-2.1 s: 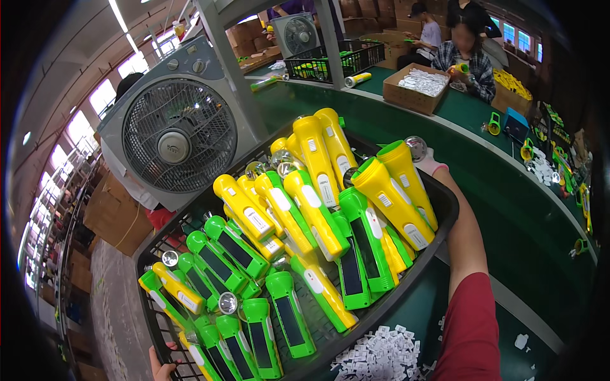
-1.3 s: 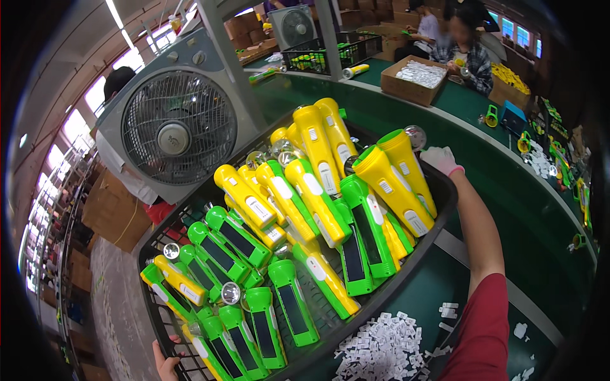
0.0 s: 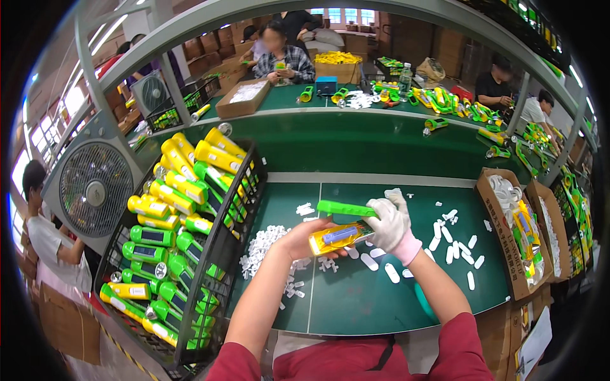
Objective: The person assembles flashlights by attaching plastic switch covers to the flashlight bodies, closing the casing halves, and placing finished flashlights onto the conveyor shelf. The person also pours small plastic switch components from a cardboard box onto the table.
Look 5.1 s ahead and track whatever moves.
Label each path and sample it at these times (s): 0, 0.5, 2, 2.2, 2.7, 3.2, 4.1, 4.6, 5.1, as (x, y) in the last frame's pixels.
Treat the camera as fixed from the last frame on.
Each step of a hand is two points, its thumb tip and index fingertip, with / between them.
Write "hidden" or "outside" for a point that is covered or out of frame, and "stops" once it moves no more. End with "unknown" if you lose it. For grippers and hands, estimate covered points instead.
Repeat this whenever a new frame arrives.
green and yellow flashlight: (343, 227) (356, 222) (335, 225) (322, 218) (318, 208) (308, 213) stops
left hand: (329, 215)/(347, 231) (339, 225)/(352, 219) (333, 240)/(349, 222) (328, 224)/(329, 214) (306, 213)/(324, 205) (292, 207)/(316, 202) (299, 212)/(319, 208) (297, 212)/(315, 203) (300, 211)/(314, 204)
right hand: (369, 228)/(366, 218) (372, 226)/(370, 208) (366, 178)/(346, 190) (342, 215)/(356, 210) (321, 232)/(336, 204) (317, 235)/(327, 206) (315, 240)/(323, 211) (318, 233)/(328, 207) (316, 237)/(324, 208)

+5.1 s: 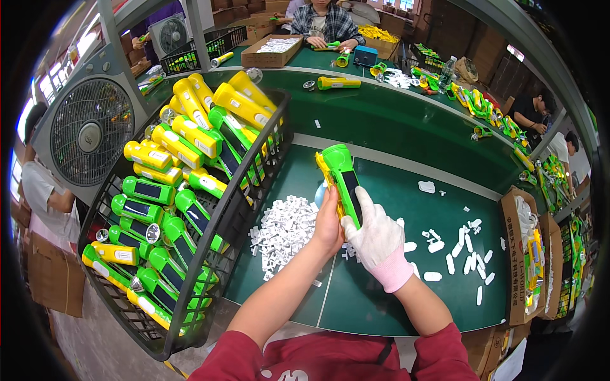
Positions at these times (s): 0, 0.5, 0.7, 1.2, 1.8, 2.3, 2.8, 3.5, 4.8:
green and yellow flashlight: (341, 189) (340, 188) (342, 189) (357, 215) (383, 217) (378, 202) (378, 202) (376, 202) (393, 213)
left hand: (329, 187)/(347, 182) (332, 189)/(347, 185) (338, 189)/(351, 185) (348, 215)/(374, 212) (371, 220)/(392, 222) (367, 208)/(378, 201) (372, 211)/(375, 204) (373, 212)/(374, 199) (388, 235)/(384, 205)
right hand: (347, 223)/(362, 191) (347, 221)/(362, 188) (347, 226)/(360, 190) (374, 198)/(374, 194) (423, 173)/(394, 176) (376, 197)/(401, 180) (377, 194)/(400, 181) (376, 195)/(397, 177) (401, 185)/(417, 161)

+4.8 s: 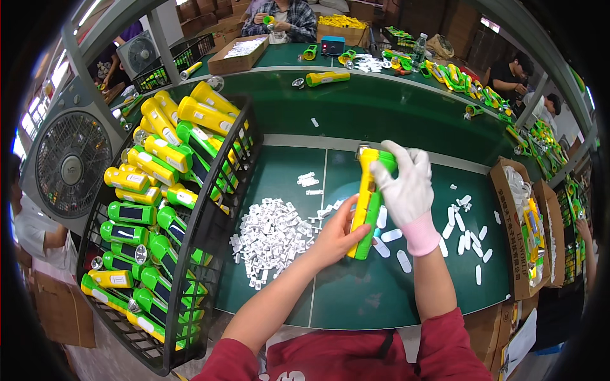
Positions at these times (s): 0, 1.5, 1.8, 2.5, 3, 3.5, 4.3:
green and yellow flashlight: (369, 203) (314, 179) (320, 180) (341, 188) (361, 205) (361, 210) (357, 201)
white oval switch cover: hidden hidden (344, 186) (351, 190) hidden hidden (366, 189)
left hand: (368, 226)/(360, 196) (330, 196)/(320, 180) (337, 200)/(325, 178) (357, 213)/(337, 183) (365, 220)/(361, 197) (362, 222)/(362, 202) (362, 221)/(354, 196)
right hand: (372, 173)/(387, 145) (362, 202)/(371, 203) (345, 201)/(347, 197) (358, 188)/(357, 188) (376, 204)/(376, 198) (379, 204)/(374, 203) (368, 197)/(371, 167)

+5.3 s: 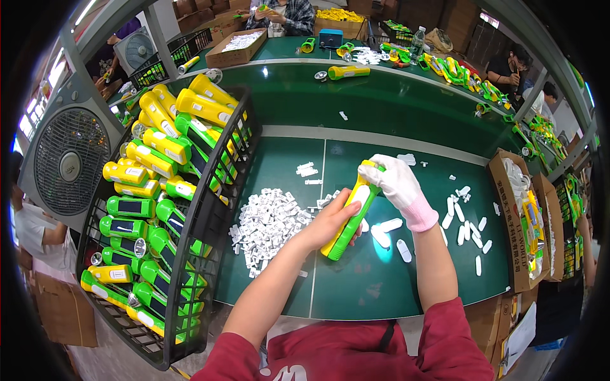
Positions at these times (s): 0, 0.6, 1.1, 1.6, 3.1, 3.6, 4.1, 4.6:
green and yellow flashlight: (352, 210) (350, 203) (345, 204) (345, 199) (327, 194) (330, 197) (323, 194) (318, 190)
white oval switch cover: (359, 197) (355, 188) (335, 193) (337, 182) (331, 177) (336, 179) (324, 174) (311, 169)
left hand: (360, 203)/(362, 200) (354, 195)/(359, 191) (326, 189)/(363, 203) (334, 186)/(366, 200) (333, 184)/(335, 186) (338, 187)/(338, 189) (321, 176)/(335, 180) (314, 180)/(328, 175)
right hand: (361, 169)/(366, 176) (370, 150)/(371, 153) (380, 150)/(357, 155) (387, 150)/(353, 171) (432, 158)/(435, 153) (410, 164)/(408, 166) (401, 186)/(403, 181) (381, 185)/(388, 186)

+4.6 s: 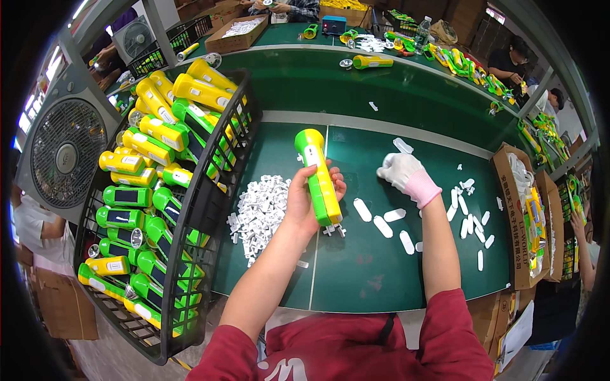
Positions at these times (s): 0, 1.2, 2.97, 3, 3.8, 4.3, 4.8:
green and yellow flashlight: (318, 178) (278, 173) (317, 183) (318, 183) (291, 176) (321, 179) (330, 180)
white oval switch cover: (312, 156) hidden (311, 162) (312, 162) (277, 160) (321, 163) (322, 160)
white labelled cover plate: hidden (296, 234) hidden hidden hidden hidden (339, 216)
small white switch button: hidden (355, 190) (355, 190) (355, 190) (355, 190) (355, 183) (355, 175)
small bunch of white oval covers: (402, 146) (402, 146) (393, 146) (393, 146) (399, 161) (404, 174) (404, 174)
left hand: (314, 168)/(329, 162) (257, 164)/(289, 151) (312, 168)/(331, 176) (316, 168)/(333, 176) (285, 161)/(300, 166) (331, 171)/(326, 170) (324, 170)/(347, 168)
right hand: (383, 174)/(390, 175) (307, 263)/(301, 260) (391, 145)/(399, 146) (392, 146)/(401, 147) (386, 178)/(384, 170) (356, 199)/(359, 193) (364, 166)/(364, 164)

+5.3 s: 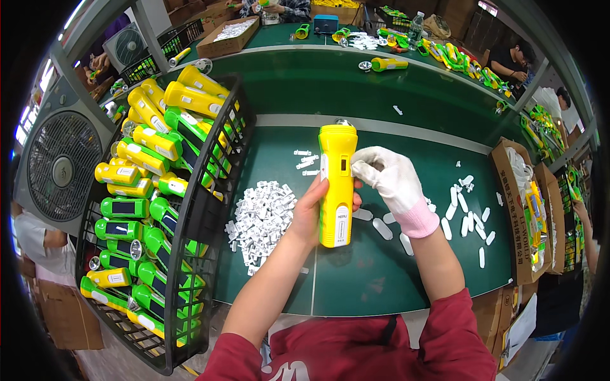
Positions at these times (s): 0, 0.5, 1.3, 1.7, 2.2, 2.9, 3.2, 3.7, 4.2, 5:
green and yellow flashlight: (336, 186) (342, 189) (341, 188) (348, 193) (342, 193) stops
white oval switch cover: (324, 168) (330, 172) (328, 172) (338, 176) (327, 182) (327, 176) (327, 174) (329, 176) (323, 172) (325, 173)
white labelled cover plate: (341, 226) (348, 229) (345, 230) (350, 233) (351, 233) (350, 234) (350, 230) (351, 227) (346, 225) (346, 226)
left hand: (322, 178)/(346, 167) (330, 184)/(349, 166) (332, 184)/(347, 165) (340, 188)/(354, 169) (334, 193)/(359, 184) (327, 181)/(359, 188) (331, 177)/(358, 187) (334, 177)/(355, 189) (330, 174)/(351, 182) (330, 173)/(352, 182)
right hand: (357, 167)/(352, 164) (355, 166)/(348, 163) (351, 169)/(362, 157) (354, 169)/(351, 159) (344, 172)/(339, 158) (343, 169)/(337, 172) (348, 162)/(339, 180) (347, 163)/(336, 182) stops

